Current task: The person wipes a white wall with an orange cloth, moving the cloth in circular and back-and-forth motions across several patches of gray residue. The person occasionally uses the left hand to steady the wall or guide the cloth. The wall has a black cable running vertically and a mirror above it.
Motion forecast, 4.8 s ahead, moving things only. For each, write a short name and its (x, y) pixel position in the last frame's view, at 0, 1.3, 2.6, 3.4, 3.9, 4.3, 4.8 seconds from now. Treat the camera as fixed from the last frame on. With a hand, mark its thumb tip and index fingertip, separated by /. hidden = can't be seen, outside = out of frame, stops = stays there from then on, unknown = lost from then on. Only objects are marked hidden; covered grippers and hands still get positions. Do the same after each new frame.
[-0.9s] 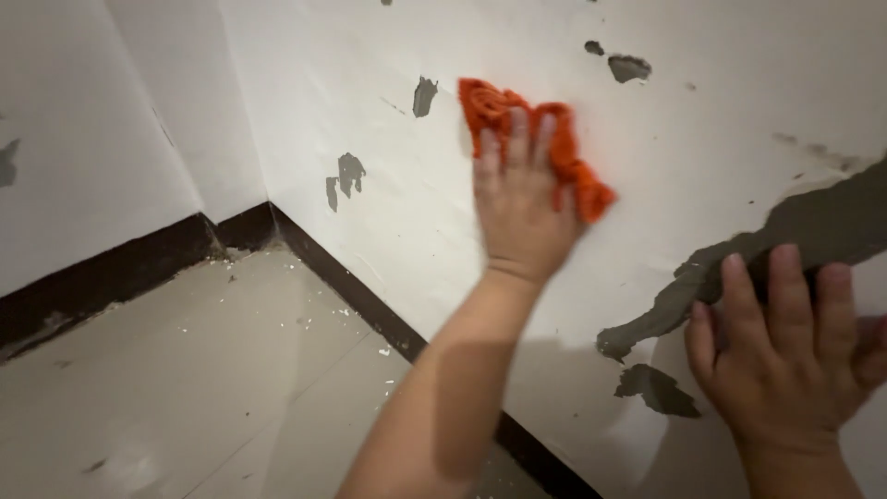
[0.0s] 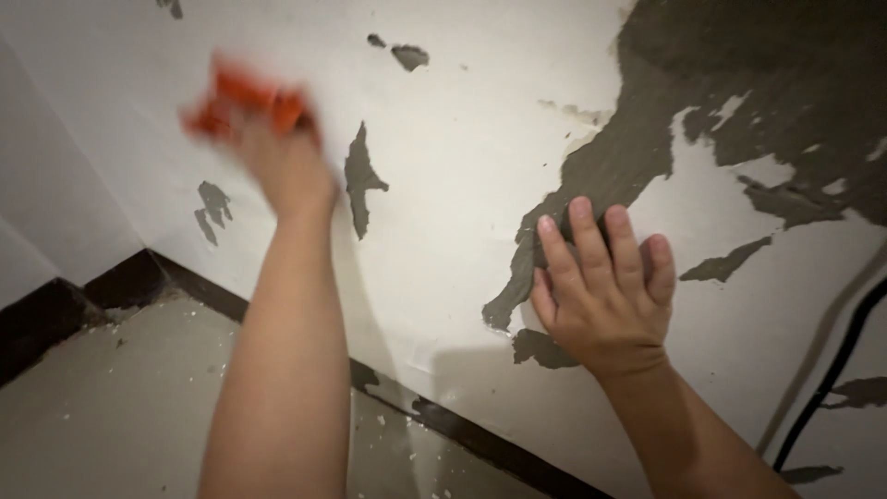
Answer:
orange cloth: (254, 108) (426, 221) outside (534, 169) (526, 191) (484, 235) (526, 207)
left hand: (283, 118)/(236, 94) (466, 224)/(418, 185) (648, 89)/outside (568, 227)/(594, 158) (566, 237)/(597, 167) (525, 274)/(539, 217) (557, 261)/(578, 196)
right hand: (545, 268)/(547, 222) (558, 283)/(582, 236) (593, 334)/(637, 282) (584, 336)/(615, 283) (588, 339)/(615, 282) stops

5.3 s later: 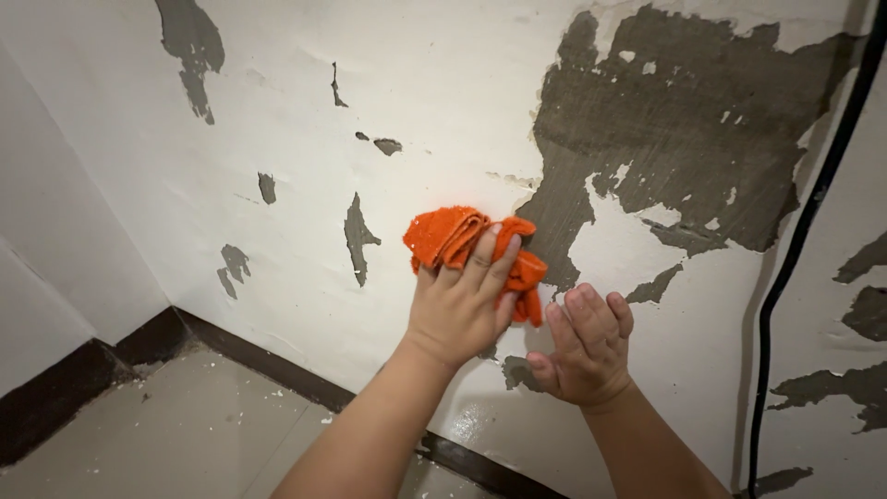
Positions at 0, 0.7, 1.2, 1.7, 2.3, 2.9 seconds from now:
orange cloth: (473, 255) (449, 123) (436, 200) (300, 310) (321, 300) (420, 364)
left hand: (510, 287)/(512, 232) (503, 172)/(475, 98) (481, 228)/(456, 159) (306, 282)/(280, 273) (367, 254)/(341, 240) (412, 350)/(412, 336)
right hand: (535, 353)/(551, 305) (532, 351)/(549, 307) (527, 350)/(545, 304) (523, 357)/(540, 309) (530, 347)/(543, 296) (562, 372)/(560, 314)

